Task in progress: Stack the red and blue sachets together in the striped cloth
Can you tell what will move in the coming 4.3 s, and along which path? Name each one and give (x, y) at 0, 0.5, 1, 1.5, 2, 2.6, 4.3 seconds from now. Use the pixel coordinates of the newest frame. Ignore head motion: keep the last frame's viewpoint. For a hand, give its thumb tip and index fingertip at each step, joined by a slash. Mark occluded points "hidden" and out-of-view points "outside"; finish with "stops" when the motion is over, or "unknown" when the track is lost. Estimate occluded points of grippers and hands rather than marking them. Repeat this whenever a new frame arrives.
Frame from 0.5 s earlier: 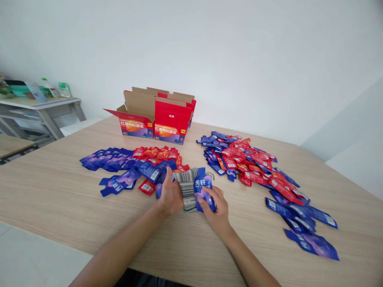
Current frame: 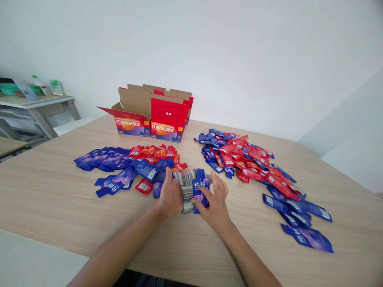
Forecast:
grey striped cloth: (187, 190) (199, 215) (197, 212) (190, 197) (192, 204) (186, 182) hidden
blue sachet: (200, 191) (209, 187) (204, 188) (195, 194) (195, 190) (191, 201) (199, 188)
left hand: (171, 168)/(200, 172) (186, 181)/(209, 185) (178, 177)/(209, 184) (173, 174)/(200, 177) (176, 175)/(204, 179) (166, 167)/(193, 168) unknown
right hand: (196, 196)/(194, 184) (207, 188)/(204, 175) (201, 192)/(195, 182) (189, 217)/(195, 181) (190, 208)/(194, 181) (185, 226)/(186, 192) (184, 214)/(184, 209)

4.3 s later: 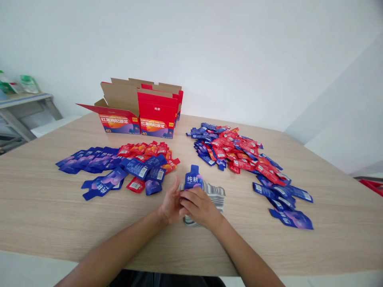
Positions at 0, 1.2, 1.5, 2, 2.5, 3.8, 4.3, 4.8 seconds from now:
grey striped cloth: hidden (165, 166) (187, 182) (192, 193) (185, 198) (184, 197) (183, 191) (181, 182)
blue sachet: (193, 183) (134, 168) stops
blue sachet: (265, 191) hidden hidden (232, 175) (188, 180) (190, 183) (183, 189) (180, 185)
blue sachet: hidden hidden (228, 184) (237, 184) stops
right hand: (179, 210)/(178, 204) (235, 175)/(249, 181) (205, 179)/(209, 171) (224, 167)/(217, 166) (187, 192)/(188, 176) (188, 202)/(186, 178) (182, 208)/(183, 185) (184, 209)/(182, 186)

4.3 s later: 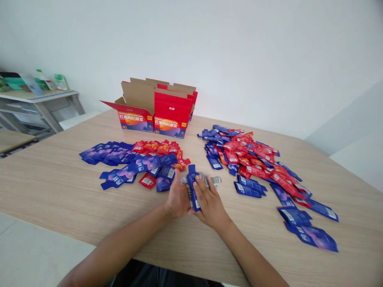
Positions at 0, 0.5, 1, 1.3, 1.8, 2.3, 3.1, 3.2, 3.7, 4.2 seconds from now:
grey striped cloth: (191, 191) (190, 182) (201, 184) (198, 187) (193, 177) (189, 173) (192, 192) (196, 200) (187, 184) (193, 196)
blue sachet: (194, 189) (191, 185) (194, 203) (195, 202) (197, 206) (197, 204) (204, 183) (207, 181) (199, 181) (199, 186)
left hand: (178, 170)/(204, 175) (171, 165)/(198, 168) (182, 170)/(203, 179) (178, 170)/(208, 181) (170, 164)/(198, 166) (165, 161)/(195, 161) (179, 169)/(208, 175) (183, 172)/(212, 180) (169, 164)/(198, 165) (179, 171)/(208, 175)
right hand: (190, 208)/(193, 185) (192, 209)/(192, 186) (188, 222)/(187, 198) (189, 221)/(187, 187) (191, 227)/(186, 191) (193, 221)/(187, 191) (201, 192)/(198, 178) (204, 190)/(200, 177) (195, 201)/(191, 183) (188, 208)/(200, 178)

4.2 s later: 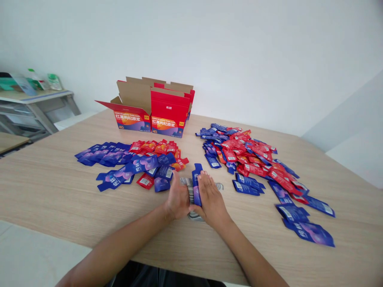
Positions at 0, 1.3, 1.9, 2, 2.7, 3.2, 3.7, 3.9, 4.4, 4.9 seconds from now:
grey striped cloth: (191, 195) (192, 178) (191, 177) (191, 176) (200, 209) (200, 193) (169, 163) (183, 171) (195, 186) (200, 193)
blue sachet: (197, 186) (194, 199) (193, 201) (193, 201) (204, 186) (191, 167) (141, 160) (147, 161) stops
blue sachet: (250, 181) (250, 181) (250, 181) (250, 181) (250, 181) (250, 181) (244, 179) (231, 179) (233, 178) (236, 172)
blue sachet: (246, 188) (246, 188) (246, 188) (246, 188) (246, 188) (246, 188) (238, 186) (228, 189) (225, 188) (228, 187)
left hand: (178, 171)/(206, 174) (169, 164)/(195, 166) (172, 164)/(196, 168) (171, 163)/(195, 166) (195, 182)/(210, 184) (194, 175)/(191, 170) (148, 152)/(166, 150) (169, 158)/(178, 157) (180, 166)/(194, 171) (189, 174)/(199, 174)
right hand: (187, 207)/(199, 177) (189, 228)/(190, 198) (189, 223)/(185, 189) (189, 223)/(185, 189) (190, 206)/(202, 174) (220, 175)/(231, 162) (234, 176)/(248, 181) (219, 179)/(232, 177) (224, 176)/(235, 178) (240, 167)/(234, 175)

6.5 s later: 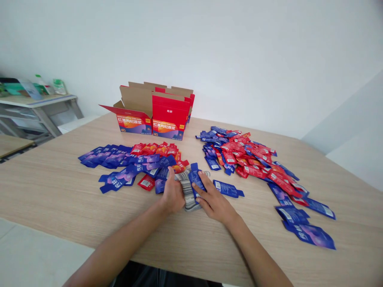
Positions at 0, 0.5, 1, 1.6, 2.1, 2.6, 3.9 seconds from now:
grey striped cloth: (189, 190) (189, 191) (190, 191) (194, 198) (193, 198) (189, 191) (190, 195)
blue sachet: (197, 181) (198, 180) (197, 187) (191, 181) (198, 186) (200, 183) (199, 192)
left hand: (173, 166)/(199, 169) (176, 168)/(201, 171) (171, 171)/(199, 172) (176, 175)/(203, 179) (174, 169)/(199, 171) (170, 167)/(197, 168) (174, 169)/(202, 173)
right hand: (198, 198)/(191, 184) (198, 197)/(191, 185) (189, 211)/(196, 184) (190, 208)/(191, 189) (208, 192)/(200, 182) (200, 192)/(205, 181) (193, 212)/(197, 179)

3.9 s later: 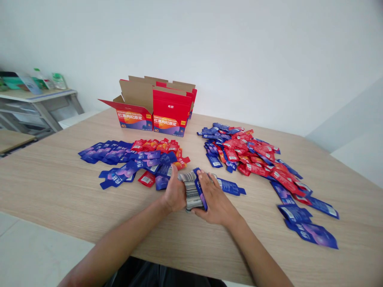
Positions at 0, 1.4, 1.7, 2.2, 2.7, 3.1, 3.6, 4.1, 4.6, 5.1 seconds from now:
grey striped cloth: (191, 191) (189, 176) (192, 198) (201, 210) (182, 170) (190, 178) (200, 203) (195, 194) (197, 199) (192, 188)
blue sachet: (200, 190) (193, 189) (200, 182) (206, 182) (166, 150) (168, 157) stops
blue sachet: (230, 187) (230, 187) (230, 187) (230, 187) (227, 185) (229, 178) (197, 192) (195, 189) (202, 185) (198, 190)
left hand: (174, 165)/(203, 169) (165, 160)/(192, 160) (181, 168)/(213, 182) (210, 194)/(208, 186) (170, 161)/(174, 159) (177, 163)/(184, 162) (187, 172)/(205, 184) (192, 173)/(206, 176) (189, 171)/(208, 175) (181, 168)/(205, 172)
right hand: (193, 208)/(198, 176) (185, 218)/(186, 187) (192, 204)/(193, 183) (211, 198)/(210, 171) (213, 182)/(219, 173) (220, 176)/(227, 175) (203, 207)/(199, 198) (191, 194)/(195, 174) (199, 188)/(199, 172) (194, 197)/(197, 175)

